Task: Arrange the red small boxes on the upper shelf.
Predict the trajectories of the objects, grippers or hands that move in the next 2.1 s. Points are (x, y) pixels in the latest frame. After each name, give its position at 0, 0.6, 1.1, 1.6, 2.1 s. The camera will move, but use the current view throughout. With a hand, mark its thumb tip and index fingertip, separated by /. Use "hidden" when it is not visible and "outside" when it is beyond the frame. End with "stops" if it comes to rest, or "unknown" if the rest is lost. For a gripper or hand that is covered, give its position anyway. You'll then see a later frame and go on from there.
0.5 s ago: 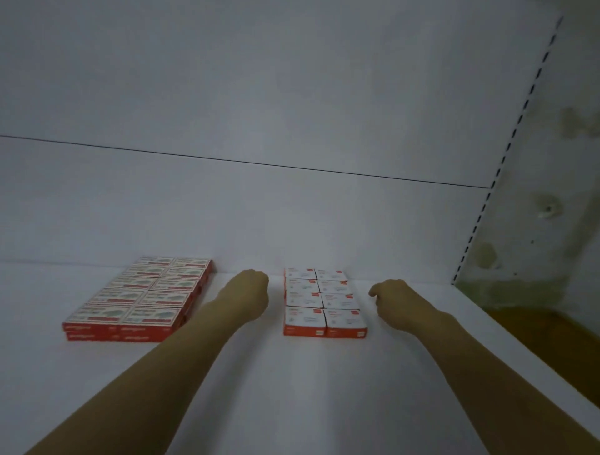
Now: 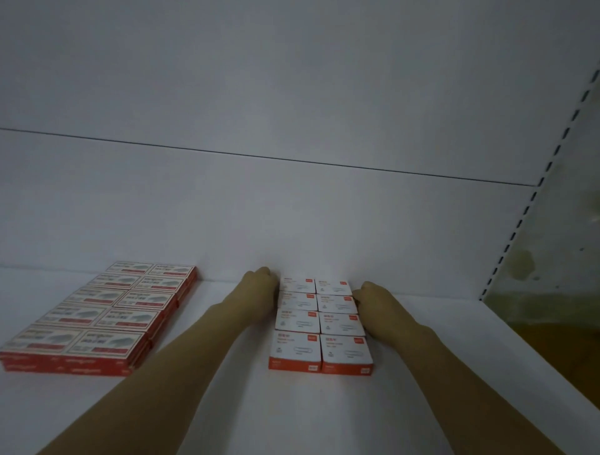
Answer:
left hand: (275, 288)/(275, 288) (279, 305)/(277, 300) (253, 310)/(260, 310) (274, 325)/(278, 311) (292, 369)/(264, 367)
right hand: (349, 298)/(352, 308) (353, 311)/(352, 319) (367, 324)/(368, 333) (357, 329)/(363, 333) (350, 370)/(356, 357)

